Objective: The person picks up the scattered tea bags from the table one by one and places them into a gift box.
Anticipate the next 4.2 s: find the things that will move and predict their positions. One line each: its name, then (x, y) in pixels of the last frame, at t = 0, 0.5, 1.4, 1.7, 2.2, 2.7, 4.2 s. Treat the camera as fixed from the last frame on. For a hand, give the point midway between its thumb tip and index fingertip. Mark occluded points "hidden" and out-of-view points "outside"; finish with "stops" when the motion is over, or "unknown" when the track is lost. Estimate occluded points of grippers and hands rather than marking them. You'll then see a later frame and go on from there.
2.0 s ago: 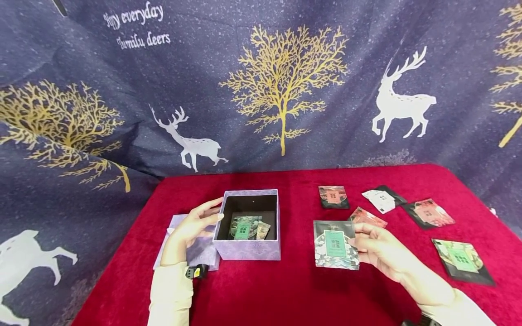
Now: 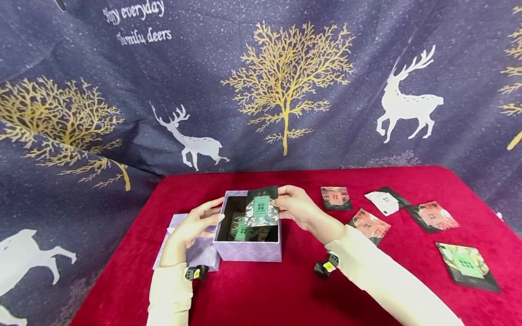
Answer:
dark tea bag with teal label: (262, 207) (251, 209) (244, 226) stops
right hand: (271, 200) (260, 201) (248, 206) (248, 206) (255, 208) (284, 207) (416, 201)

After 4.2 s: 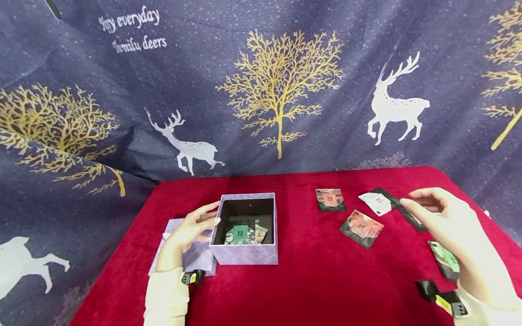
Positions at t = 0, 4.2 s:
light green tea bag: (446, 259) (435, 223)
right hand: (405, 200) (450, 223)

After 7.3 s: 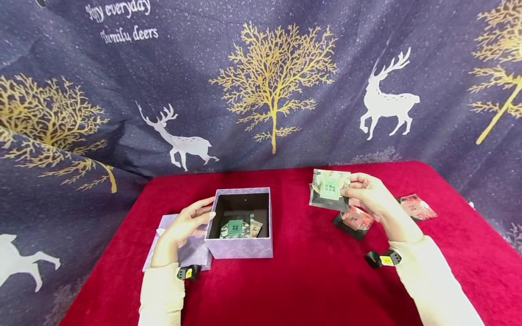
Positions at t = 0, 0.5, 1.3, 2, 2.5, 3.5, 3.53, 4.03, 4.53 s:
light green tea bag: (329, 189) (301, 186) (263, 199) (245, 208) (237, 219) (235, 229) stops
right hand: (342, 188) (311, 183) (272, 192) (251, 199) (241, 207) (262, 200) (264, 201) (294, 200) (317, 195)

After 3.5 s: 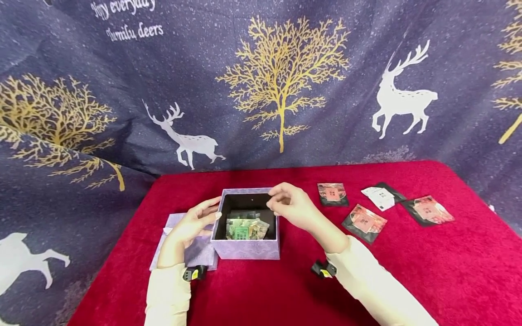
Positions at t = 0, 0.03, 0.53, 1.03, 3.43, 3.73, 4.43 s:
red tea bag: (365, 224) (365, 224) (365, 224) (365, 224) hidden (362, 219) (356, 211)
right hand: (269, 201) (271, 202) (302, 202) (327, 196) unknown

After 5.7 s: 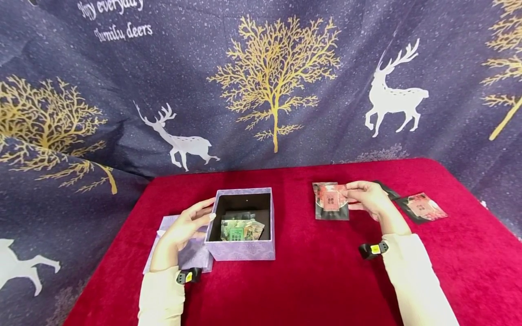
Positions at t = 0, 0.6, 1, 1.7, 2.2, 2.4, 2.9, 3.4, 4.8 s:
red tea bag: (332, 202) (321, 199) (306, 199) (269, 198) (250, 207) (244, 211) (236, 218) (232, 229) (232, 229)
right hand: (343, 192) (335, 188) (321, 189) (281, 186) (258, 194) (252, 197) (241, 205) (243, 205) (310, 172)

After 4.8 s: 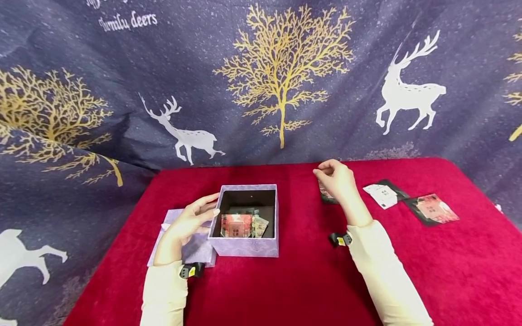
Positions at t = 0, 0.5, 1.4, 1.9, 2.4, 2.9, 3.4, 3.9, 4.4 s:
red tea bag: (326, 193) (326, 193) (333, 192) (334, 192) (332, 189) (333, 188) (330, 187) (327, 181) (323, 180)
right hand: (317, 170) (333, 174) (337, 187) (340, 190) (338, 194) (339, 190) (338, 187) (333, 184) (331, 182)

